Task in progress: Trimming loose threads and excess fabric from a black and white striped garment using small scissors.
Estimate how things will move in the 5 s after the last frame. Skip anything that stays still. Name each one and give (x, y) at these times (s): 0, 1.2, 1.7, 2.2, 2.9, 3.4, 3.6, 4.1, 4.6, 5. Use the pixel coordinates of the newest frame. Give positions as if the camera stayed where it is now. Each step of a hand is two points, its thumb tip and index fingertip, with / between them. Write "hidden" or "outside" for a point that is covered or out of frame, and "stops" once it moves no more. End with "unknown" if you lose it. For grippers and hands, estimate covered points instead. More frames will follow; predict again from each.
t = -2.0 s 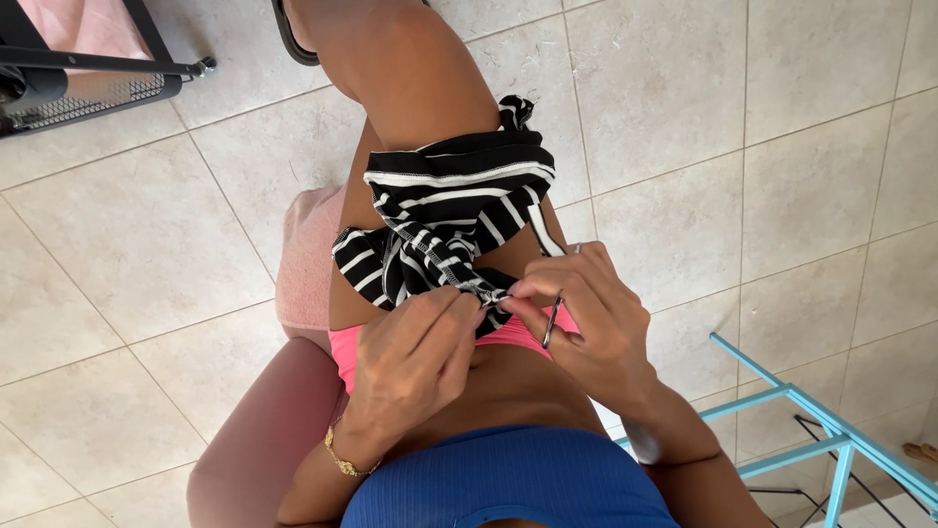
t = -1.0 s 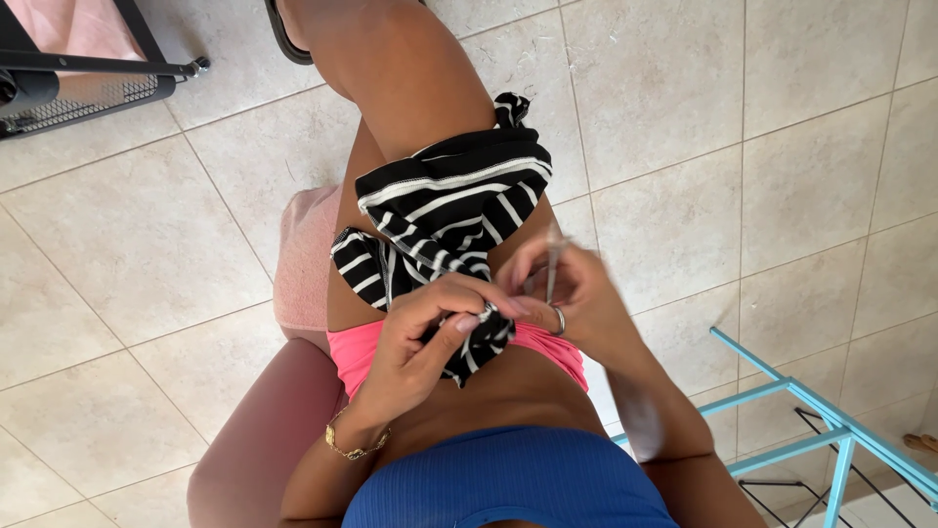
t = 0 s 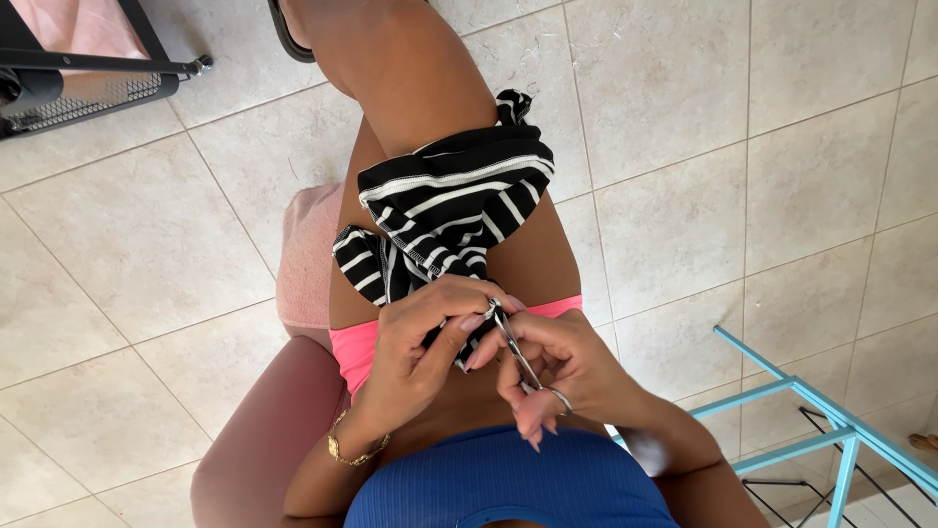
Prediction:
small metal scissors: (519, 358) (519, 367) (519, 364) (520, 366) (517, 363) (519, 363) (517, 361) (559, 314) (572, 302) (555, 282)
left hand: (469, 309)/(497, 317) (473, 323)/(493, 331) (478, 326)/(500, 324) (470, 333)/(499, 333) (478, 334)/(502, 333) (481, 337)/(509, 333) (480, 337)/(507, 335) (480, 315)/(495, 318) (501, 322)/(495, 314) (501, 323)/(511, 334)
right hand: (504, 425)/(479, 364) (511, 440)/(488, 394) (506, 431)/(490, 385) (489, 428)/(492, 385) (498, 425)/(489, 377) (492, 414)/(502, 389) (488, 413)/(498, 389) (496, 324)/(517, 303) (515, 320)/(521, 311) (506, 304)/(516, 282)

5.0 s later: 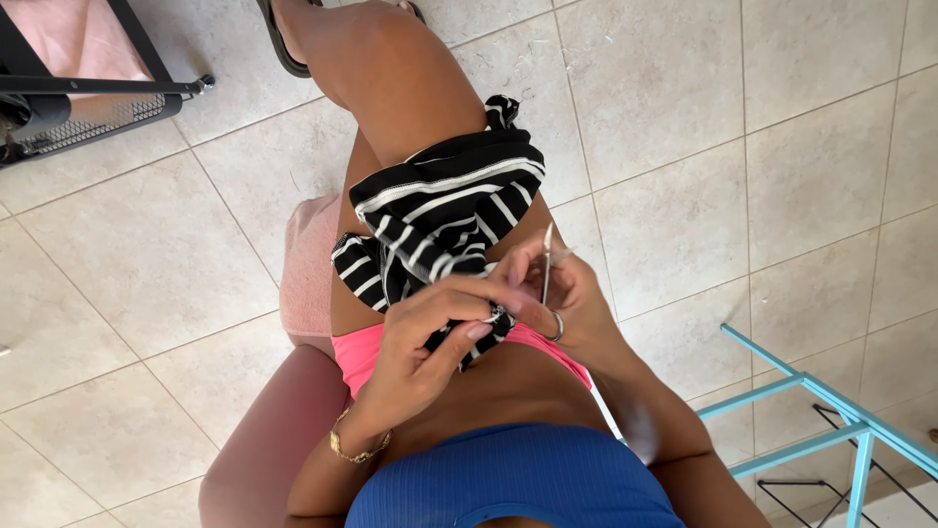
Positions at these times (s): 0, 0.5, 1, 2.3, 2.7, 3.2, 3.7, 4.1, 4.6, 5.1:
small metal scissors: (547, 279) (519, 358) (518, 358) (510, 359) (514, 361) (518, 365) (515, 363) (515, 363) (587, 342) (566, 306)
left hand: (492, 318)/(503, 329) (470, 307)/(489, 321) (475, 309)/(494, 323) (475, 320)/(493, 333) (468, 318)/(485, 335) (471, 318)/(489, 331) (469, 315)/(489, 329) (472, 318)/(494, 330) (472, 317)/(489, 327) (469, 308)/(476, 309)
right hand: (500, 302)/(510, 279) (507, 435)/(486, 380) (497, 420)/(483, 377) (486, 417)/(492, 390) (499, 425)/(492, 397) (528, 431)/(491, 399) (522, 436)/(493, 396) (515, 430)/(492, 395) (543, 388)/(526, 372) (510, 311)/(529, 297)

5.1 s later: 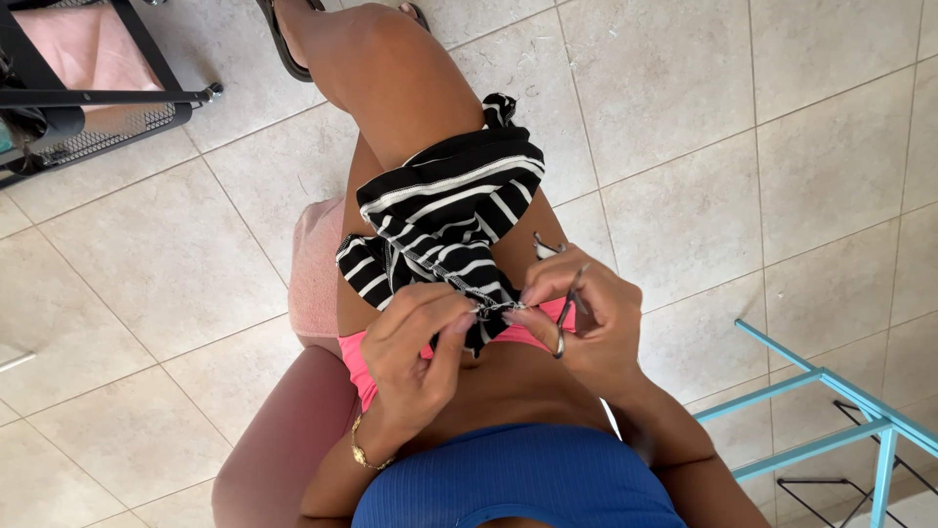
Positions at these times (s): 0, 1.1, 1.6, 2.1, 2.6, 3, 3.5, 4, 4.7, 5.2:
small metal scissors: (564, 305) (518, 360) (516, 355) (518, 357) (519, 360) (525, 348) (581, 288) (583, 287) (578, 255) (522, 342)
left hand: (466, 309)/(474, 310) (471, 311)/(491, 318) (473, 313)/(496, 321) (472, 309)/(493, 322) (472, 315)/(496, 322) (481, 321)/(506, 320) (481, 310)/(494, 319) (473, 302)/(484, 305) (482, 297)/(501, 315) (477, 298)/(498, 316)
right hand: (509, 311)/(527, 297) (515, 450)/(496, 397) (507, 426)/(488, 383) (511, 441)/(491, 399) (517, 429)/(494, 399) (488, 404)/(502, 390) (516, 319)/(524, 244) (520, 308)/(535, 295) (525, 255)/(540, 238) (522, 428)/(489, 389)

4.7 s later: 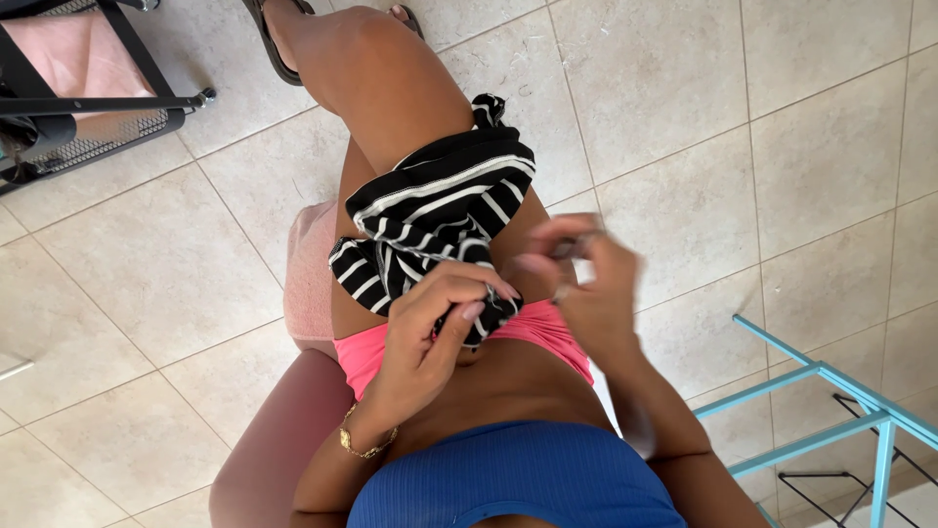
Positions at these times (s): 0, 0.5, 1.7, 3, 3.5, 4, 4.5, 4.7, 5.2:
black and white striped garment: (435, 221) (434, 219) (437, 219) (441, 220) (455, 219) (466, 215) (457, 215) (446, 218) (427, 220)
small metal scissors: (572, 252) (516, 341) (520, 351) (589, 289) (677, 216) (592, 241) (596, 248) (583, 242) (589, 252)
left hand: (475, 296)/(495, 314) (471, 297)/(492, 315) (473, 310)/(498, 316) (501, 292)/(517, 300) (520, 275)/(538, 283) (531, 252)/(542, 268) (533, 287)/(523, 272) (502, 277)/(515, 279) (470, 276)/(491, 291)
right hand: (519, 253)/(534, 236) (517, 427)/(484, 389) (544, 418)/(493, 406) (523, 281)/(528, 272) (631, 188)/(640, 194) (536, 272)/(544, 244) (538, 264)/(541, 254) (527, 253)/(526, 226) (515, 290)/(553, 214)

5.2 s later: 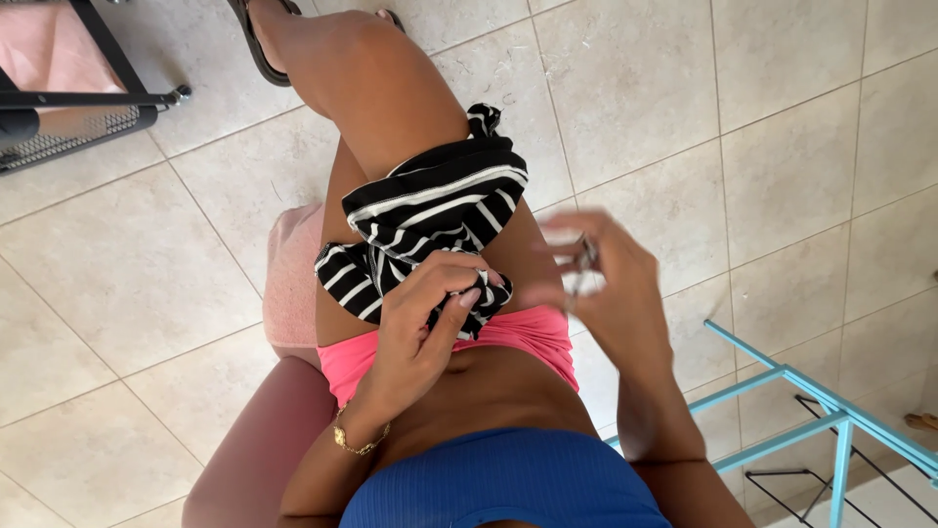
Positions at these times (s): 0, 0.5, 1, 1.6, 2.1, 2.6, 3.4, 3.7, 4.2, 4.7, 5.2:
small metal scissors: (583, 261) (508, 343) (510, 343) (509, 351) (517, 346) (519, 350) (588, 288) (558, 290) (574, 283) (583, 272) (513, 356)
left hand: (469, 285)/(490, 300) (470, 297)/(489, 308) (473, 306)/(492, 317) (473, 309)/(494, 321) (482, 311)/(502, 328) (478, 311)/(497, 326) (479, 314)/(494, 322) (474, 311)/(479, 309) (490, 320)/(496, 326) (468, 310)/(488, 326) (469, 316)/(490, 320)
right hand: (511, 298)/(548, 223) (493, 425)/(469, 387) (483, 412)/(473, 369) (498, 435)/(479, 406) (492, 410)/(485, 393) (526, 428)/(493, 408) (534, 316)/(541, 247) (500, 309)/(513, 290) (519, 302)/(518, 292) (522, 298)/(562, 259) (522, 441)/(504, 406)

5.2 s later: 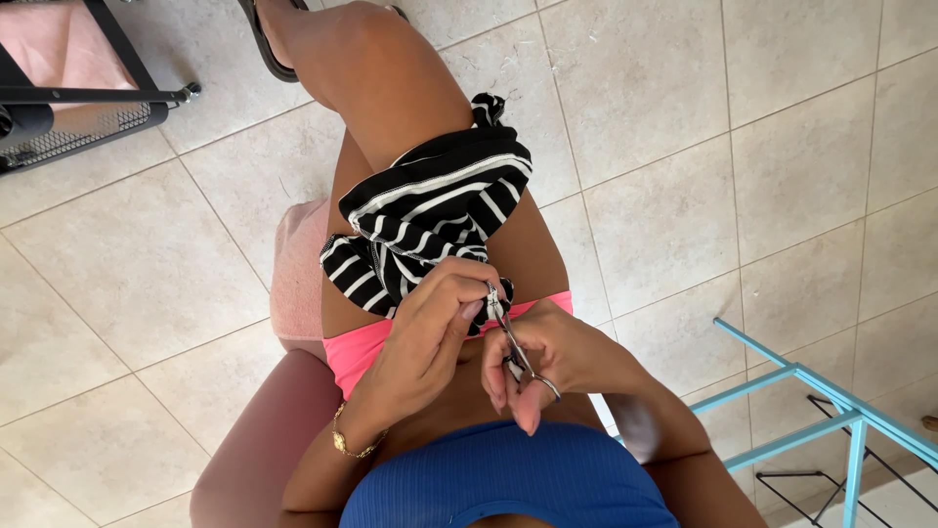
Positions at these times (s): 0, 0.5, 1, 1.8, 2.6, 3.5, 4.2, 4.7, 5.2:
small metal scissors: (513, 343) (511, 337) (510, 340) (513, 343) (511, 341) (526, 347) (564, 272) (569, 287) (545, 272)
left hand: (467, 300)/(490, 306) (470, 300)/(485, 313) (470, 301)/(487, 318) (473, 305)/(489, 322) (476, 306)/(493, 322) (476, 317)/(497, 312) (481, 306)/(493, 315) (476, 305)/(492, 309) (496, 307)/(499, 312)
right hand: (520, 427)/(504, 393) (497, 424)/(486, 369) (481, 406)/(490, 369) (496, 414)/(489, 375) (489, 404)/(484, 368) (531, 413)/(504, 398) (501, 321)/(505, 262) (513, 309)/(522, 295) (491, 293)/(502, 257)

